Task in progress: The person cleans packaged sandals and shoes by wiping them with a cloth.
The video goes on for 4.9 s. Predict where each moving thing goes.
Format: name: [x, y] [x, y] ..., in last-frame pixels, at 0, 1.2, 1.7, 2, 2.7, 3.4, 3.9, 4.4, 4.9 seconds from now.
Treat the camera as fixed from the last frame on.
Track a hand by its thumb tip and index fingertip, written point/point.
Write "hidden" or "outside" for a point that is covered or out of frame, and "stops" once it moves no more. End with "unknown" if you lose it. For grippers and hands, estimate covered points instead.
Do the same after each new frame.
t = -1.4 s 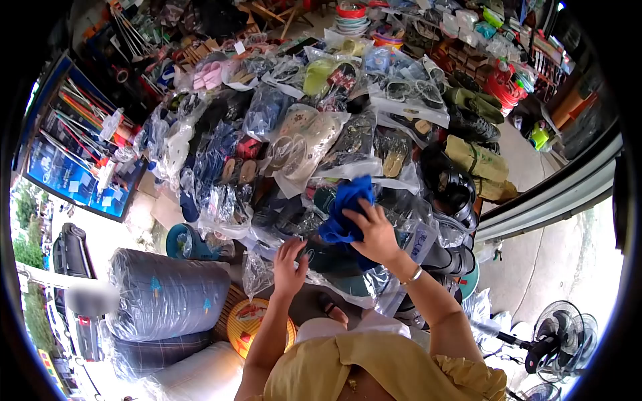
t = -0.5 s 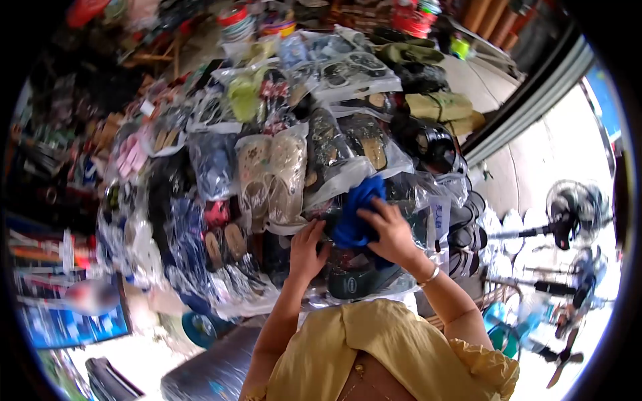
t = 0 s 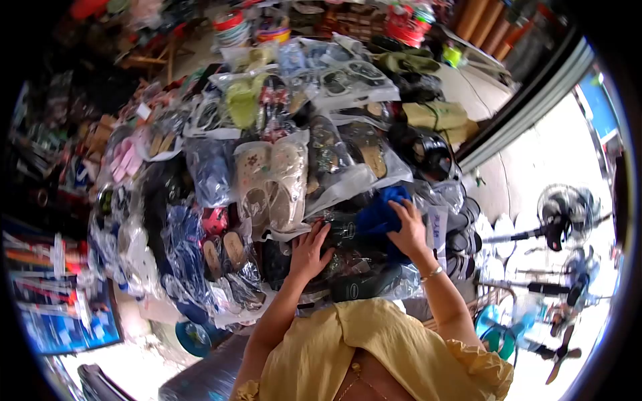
blue cloth: [382, 216] [349, 227] [357, 213] [351, 230] [393, 226] [385, 219] [355, 232] [386, 209] [407, 214]
left hand: [331, 248]/[325, 222] [327, 253]/[324, 227] [325, 250]/[322, 225] [326, 247]/[322, 224] [328, 248]/[322, 227] [335, 235]/[318, 212] [331, 234]/[321, 213] [335, 236]/[323, 216] [336, 236]/[322, 218]
right hand: [390, 232]/[390, 202] [362, 239]/[351, 211] [367, 226]/[364, 194] [361, 247]/[349, 221] [405, 238]/[403, 210] [395, 237]/[392, 206] [369, 247]/[356, 221] [393, 225]/[394, 195] [413, 235]/[416, 201]

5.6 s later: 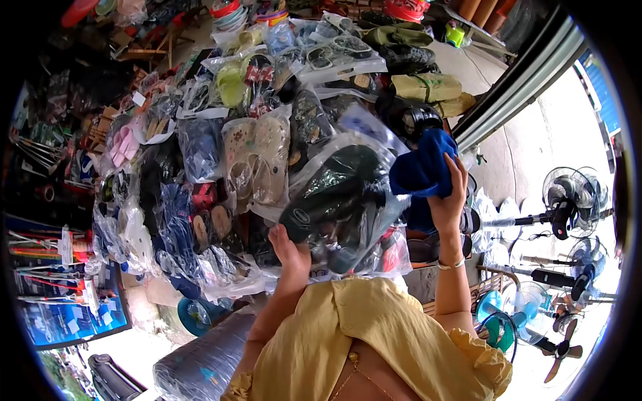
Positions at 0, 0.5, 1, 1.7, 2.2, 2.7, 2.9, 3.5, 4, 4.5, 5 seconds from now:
blue cloth: [423, 172] [361, 181] [355, 169] [382, 176] [394, 168] [382, 179] [377, 181] [345, 193] [327, 208] [357, 182] [377, 173]
bagged dark green slippers: [344, 200] [365, 209] stops
left hand: [279, 223]/[275, 223] [331, 235]/[314, 208] [329, 235]/[312, 210] stops
right hand: [424, 183]/[444, 153] [379, 196]/[371, 166] [369, 178]/[366, 145] [390, 193]/[395, 160] [405, 187]/[409, 152] [395, 200]/[398, 165] [389, 200]/[389, 166] [369, 209]/[361, 175] [348, 228]/[329, 199] [369, 198]/[364, 164] [389, 188]/[392, 154]

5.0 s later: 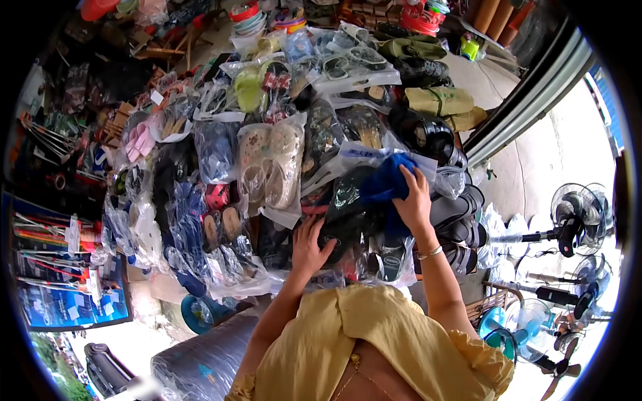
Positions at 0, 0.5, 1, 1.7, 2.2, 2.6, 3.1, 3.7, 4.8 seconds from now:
blue cloth: [387, 183] [397, 181] [377, 200] [346, 197] [352, 192] [365, 188] [379, 195] [389, 182] [394, 188]
right hand: [397, 199]/[402, 165] [405, 201]/[411, 164] [389, 228]/[382, 194] [360, 218]/[346, 185] [366, 213]/[360, 175] [377, 210]/[374, 173] [388, 217]/[387, 182] [396, 199]/[403, 164] [402, 203]/[410, 170]

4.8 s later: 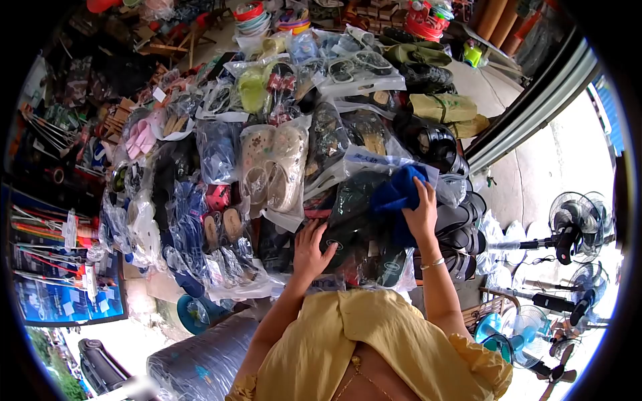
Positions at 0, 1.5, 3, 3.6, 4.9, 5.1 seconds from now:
blue cloth: [397, 194] [344, 210] [356, 203] [365, 206] [403, 190] [392, 207]
left hand: [335, 244]/[323, 223] [333, 245]/[322, 224] [314, 242]/[320, 226] stops
right hand: [405, 209]/[413, 177] [357, 232]/[343, 201] [369, 225]/[365, 188] [378, 228]/[375, 192] [412, 207]/[419, 172] [401, 229]/[403, 193]

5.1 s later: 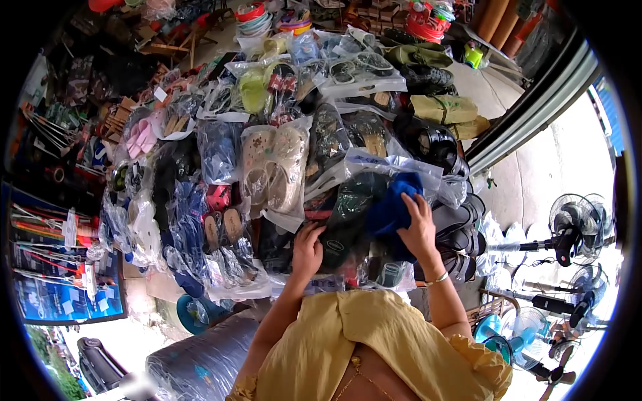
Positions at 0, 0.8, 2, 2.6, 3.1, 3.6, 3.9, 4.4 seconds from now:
blue cloth: [392, 209] [389, 223] [381, 227] [362, 204] [340, 215] [343, 205] [334, 207] [326, 210]
left hand: [316, 241]/[322, 227] [316, 240]/[322, 227] [316, 241]/[322, 226] [317, 242]/[322, 226] [318, 243]/[322, 227] [317, 242]/[319, 230] [319, 244]/[321, 234] [336, 261]/[340, 256]
right hand: [401, 231]/[403, 194] [400, 248]/[399, 213] [389, 253]/[386, 218] [374, 226]/[372, 189] [357, 238]/[342, 206] [355, 221]/[344, 188] [349, 223]/[335, 191] [340, 217]/[323, 191]

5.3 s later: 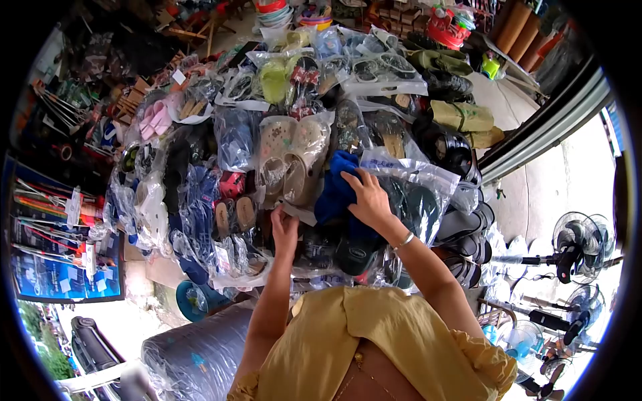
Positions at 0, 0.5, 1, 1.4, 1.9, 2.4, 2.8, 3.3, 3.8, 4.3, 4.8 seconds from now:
blue cloth: [337, 187] [368, 192] [386, 197] [379, 200] [378, 202] [383, 201] [412, 193] [365, 174] [345, 186] [350, 191] [357, 183]
bagged navy blue slippers: [306, 247] [306, 247] [306, 247] [316, 243] [322, 247] [274, 224] [347, 213] [337, 219] [341, 217] [343, 211] [343, 208]
left hand: [294, 217]/[283, 204] [278, 197]/[267, 190] [309, 246]/[295, 224] [294, 218]/[274, 208] [269, 240]/[261, 219] [204, 253]/[192, 212] [296, 217]/[285, 205] [296, 218]/[297, 218] stops
right hand: [352, 204]/[343, 172] [377, 204]/[381, 172] [391, 209]/[404, 178] [383, 213]/[396, 182] [383, 216]/[396, 185] [386, 213]/[399, 184] [413, 207]/[435, 177] [378, 191]/[372, 156] [362, 206]/[348, 175] [365, 210]/[355, 178] [368, 200]/[361, 166]

